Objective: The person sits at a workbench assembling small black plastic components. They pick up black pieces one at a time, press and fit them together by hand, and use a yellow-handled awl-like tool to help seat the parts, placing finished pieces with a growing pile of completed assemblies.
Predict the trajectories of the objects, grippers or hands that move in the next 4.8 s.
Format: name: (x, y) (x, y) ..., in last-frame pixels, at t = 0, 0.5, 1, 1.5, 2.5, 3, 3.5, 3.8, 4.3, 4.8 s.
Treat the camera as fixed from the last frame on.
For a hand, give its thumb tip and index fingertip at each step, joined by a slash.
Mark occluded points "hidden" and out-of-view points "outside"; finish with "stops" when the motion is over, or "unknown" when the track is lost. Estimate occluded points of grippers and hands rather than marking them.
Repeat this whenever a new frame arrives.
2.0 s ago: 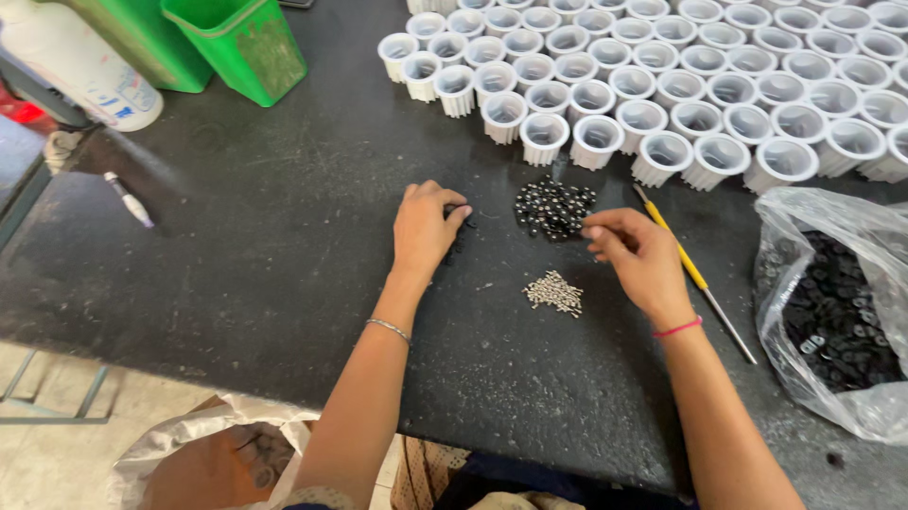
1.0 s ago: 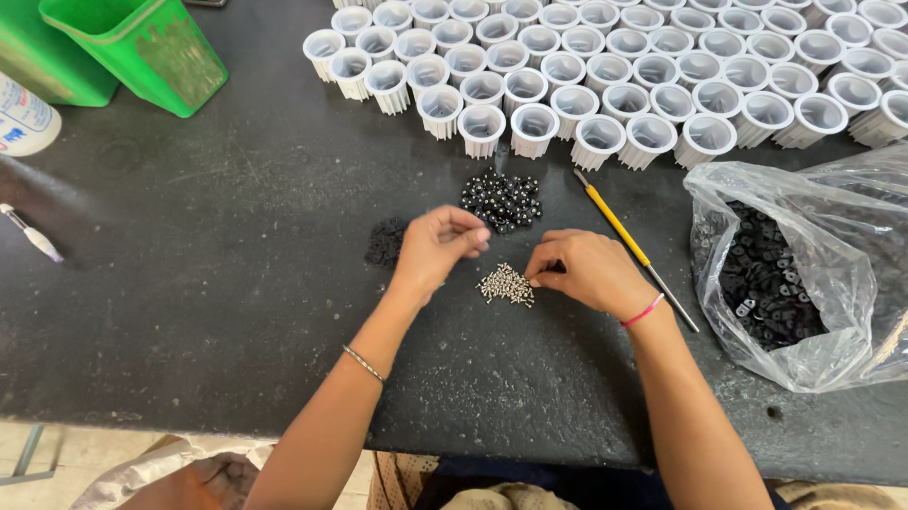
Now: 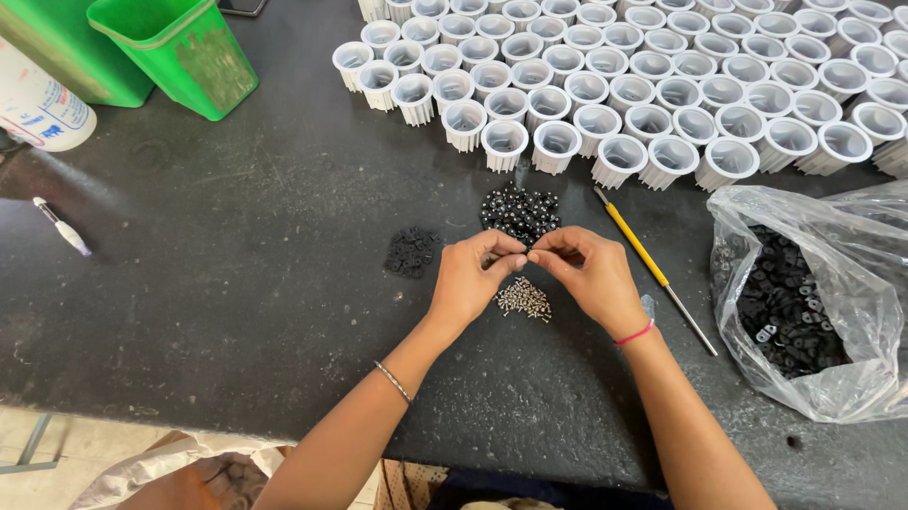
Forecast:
small black plastic piece: (526, 252) (535, 256) (537, 256) (530, 244) (508, 231) (523, 246) (524, 248) (525, 249) (524, 249) (527, 237)
left hand: (520, 260)/(519, 250) (528, 263)/(527, 255) (530, 264)/(528, 256) (527, 255)/(526, 241) (499, 235)/(504, 225) (517, 250)/(515, 245) (519, 254)/(516, 248) (520, 258)/(518, 253) (521, 258)/(519, 252) (520, 247)/(518, 231)
right hand: (536, 257)/(542, 247) (542, 256)/(542, 248) (545, 257)/(541, 251) (540, 248)/(536, 239) (524, 282)/(524, 274) (534, 251)/(540, 240) (535, 253)/(536, 233) (536, 257)/(531, 244) (536, 254)/(531, 246) (551, 239)/(540, 230)

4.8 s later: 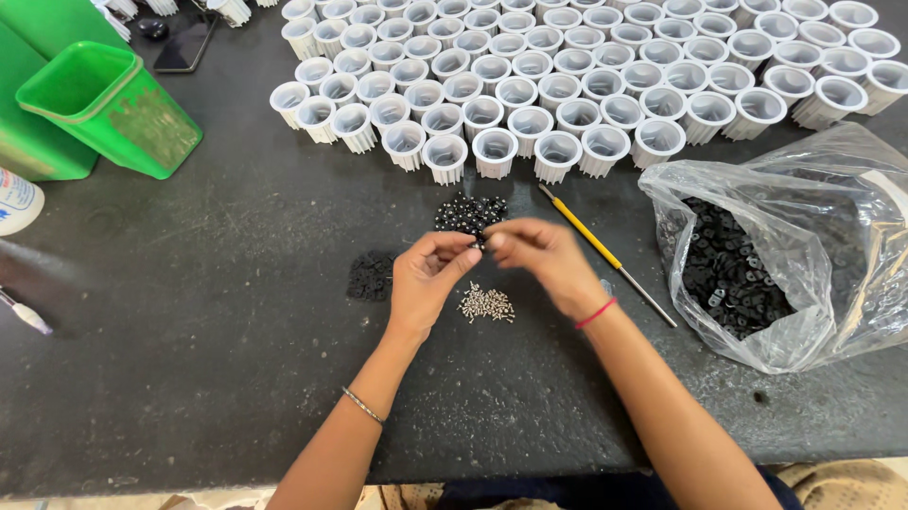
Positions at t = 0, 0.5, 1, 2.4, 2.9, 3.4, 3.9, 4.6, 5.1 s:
yellow-handled metal awl tool: (609, 256) (602, 257) (537, 273) (535, 270) stops
small black plastic piece: (480, 244) (441, 229) stops
left hand: (474, 254)/(470, 239) (430, 233)/(435, 223) (429, 232)/(436, 222) (439, 241)/(440, 230) stops
right hand: (502, 242)/(492, 235) (560, 225)/(568, 219) (490, 256)/(494, 245) (490, 254)/(490, 246) (493, 252)/(495, 244) (501, 252)/(495, 246) (500, 249)/(497, 242) (488, 258)/(497, 241) (490, 258)/(500, 242)

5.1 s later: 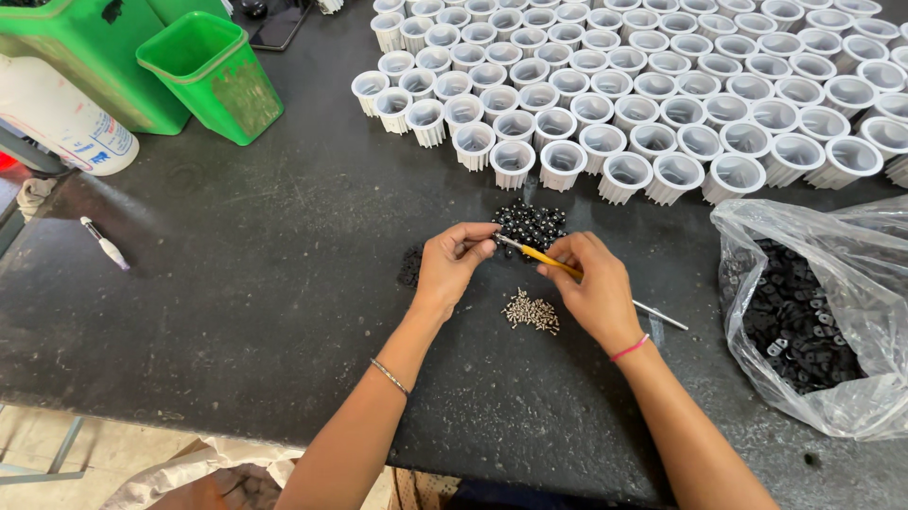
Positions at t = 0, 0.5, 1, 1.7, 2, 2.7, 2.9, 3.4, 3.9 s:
yellow-handled metal awl tool: (592, 282) (593, 278) (594, 285) (629, 276) (655, 277) (663, 286) (654, 291) stops
small black plastic piece: hidden hidden hidden hidden hidden hidden hidden (465, 227) (506, 247)
left hand: (493, 245)/(497, 227) (493, 247)/(498, 230) (493, 248)/(498, 230) (480, 235)/(490, 224) (487, 237)/(489, 206) (415, 238)/(414, 234) (426, 251)/(423, 242) (463, 232)/(457, 223) (499, 254)/(502, 243)
right hand: (543, 267)/(555, 253) (544, 266)/(556, 252) (553, 259)/(558, 252) (589, 239)/(596, 230) (619, 235)/(626, 226) (624, 248)/(634, 235) (613, 238)/(620, 230) (533, 292)/(528, 282) (542, 269)/(539, 266)

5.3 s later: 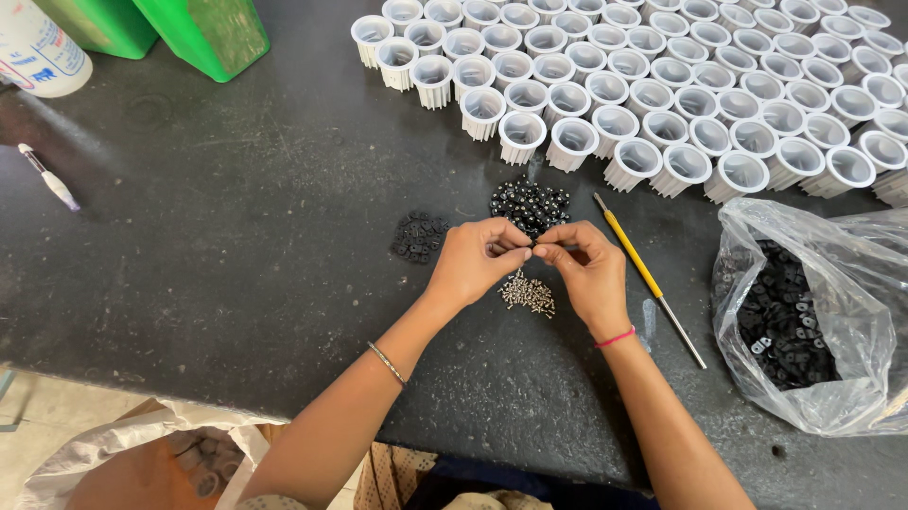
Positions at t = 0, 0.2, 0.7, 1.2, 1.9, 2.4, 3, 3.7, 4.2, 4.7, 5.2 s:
small black plastic piece: (532, 246) (536, 246) (542, 252) (527, 228) (516, 224) (531, 239) (532, 250) (534, 244) (527, 243) hidden hidden
left hand: (525, 254)/(523, 247) (529, 255)/(526, 248) (537, 260)/(535, 251) (517, 231)/(515, 222) (510, 229)/(515, 218) (524, 246)/(523, 239) (527, 255)/(525, 248) (531, 249)/(529, 240) (518, 243)/(521, 238) (464, 193)/(459, 170) (395, 195)/(391, 187)
right hand: (539, 248)/(544, 242) (544, 250)/(540, 238) (552, 253)/(547, 248) (544, 249)/(538, 234) (538, 250)/(538, 239) (542, 247)/(545, 241) (539, 253)/(543, 245) (542, 247)/(539, 238) (534, 248)/(533, 243) (568, 215)/(572, 195) (584, 221)/(581, 212)

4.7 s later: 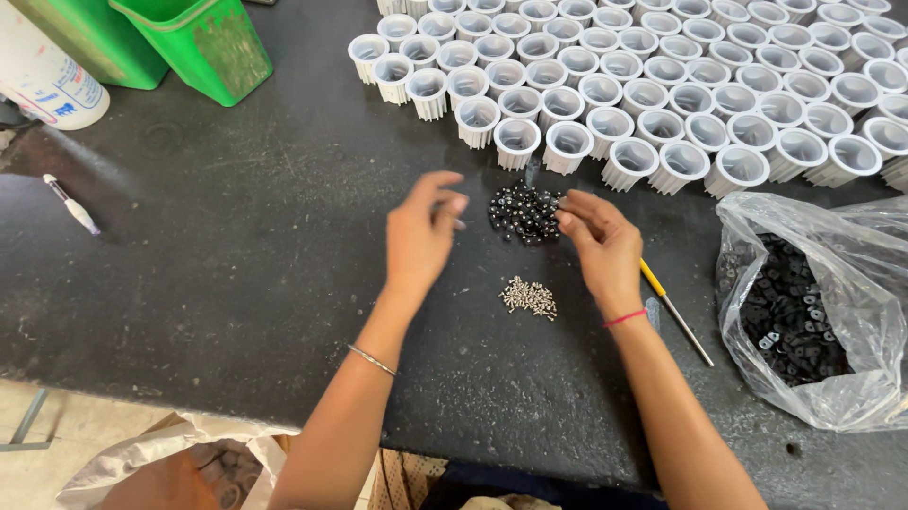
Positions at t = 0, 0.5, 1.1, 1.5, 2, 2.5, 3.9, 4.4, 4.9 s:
small black plastic piece: hidden hidden hidden (507, 235) (522, 240) (523, 241) (537, 251) (515, 225) (500, 213)
left hand: (460, 200)/(455, 178) (395, 205)/(391, 198) (420, 214)/(420, 209) (502, 241)/(500, 228) (515, 247)/(518, 234) (515, 246)/(518, 237) (528, 257)/(530, 247) (500, 225)/(499, 220) (493, 218)/(503, 211)
right hand: (566, 217)/(569, 197) (583, 223)/(579, 213) (552, 275)/(547, 265) (538, 287)/(539, 280) (560, 241)/(562, 240) (551, 243)/(550, 235) (545, 254)/(542, 245) (527, 270)/(524, 258) (541, 247)/(539, 246)

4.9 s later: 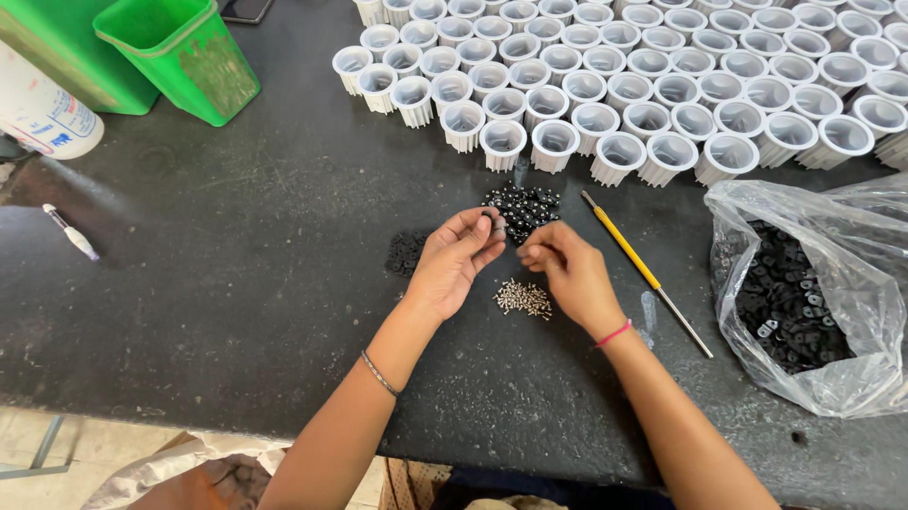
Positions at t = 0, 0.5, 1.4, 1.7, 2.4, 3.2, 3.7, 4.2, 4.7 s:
yellow-handled metal awl tool: (647, 273) (647, 273) (647, 273) (647, 273) (647, 273) (647, 273) (643, 273) (592, 264) (591, 265)
small black plastic piece: (490, 215) (476, 215) (505, 231) (523, 241) (526, 248) (526, 248) (486, 218) stops
left hand: (483, 221)/(493, 214) (474, 218)/(481, 214) (500, 235)/(508, 226) (514, 244)/(515, 241) (519, 255)/(518, 250) (524, 257)/(524, 238) (477, 220)/(482, 211) (467, 217)/(475, 209) (474, 222)/(481, 213)
right hand: (533, 247)/(531, 246) (536, 245)/(531, 241) (542, 240)/(540, 232) (540, 244)/(541, 236) (537, 251)/(533, 238) (542, 242)/(530, 241) (605, 239)/(613, 236) (536, 249)/(542, 237) (535, 252)/(540, 239)

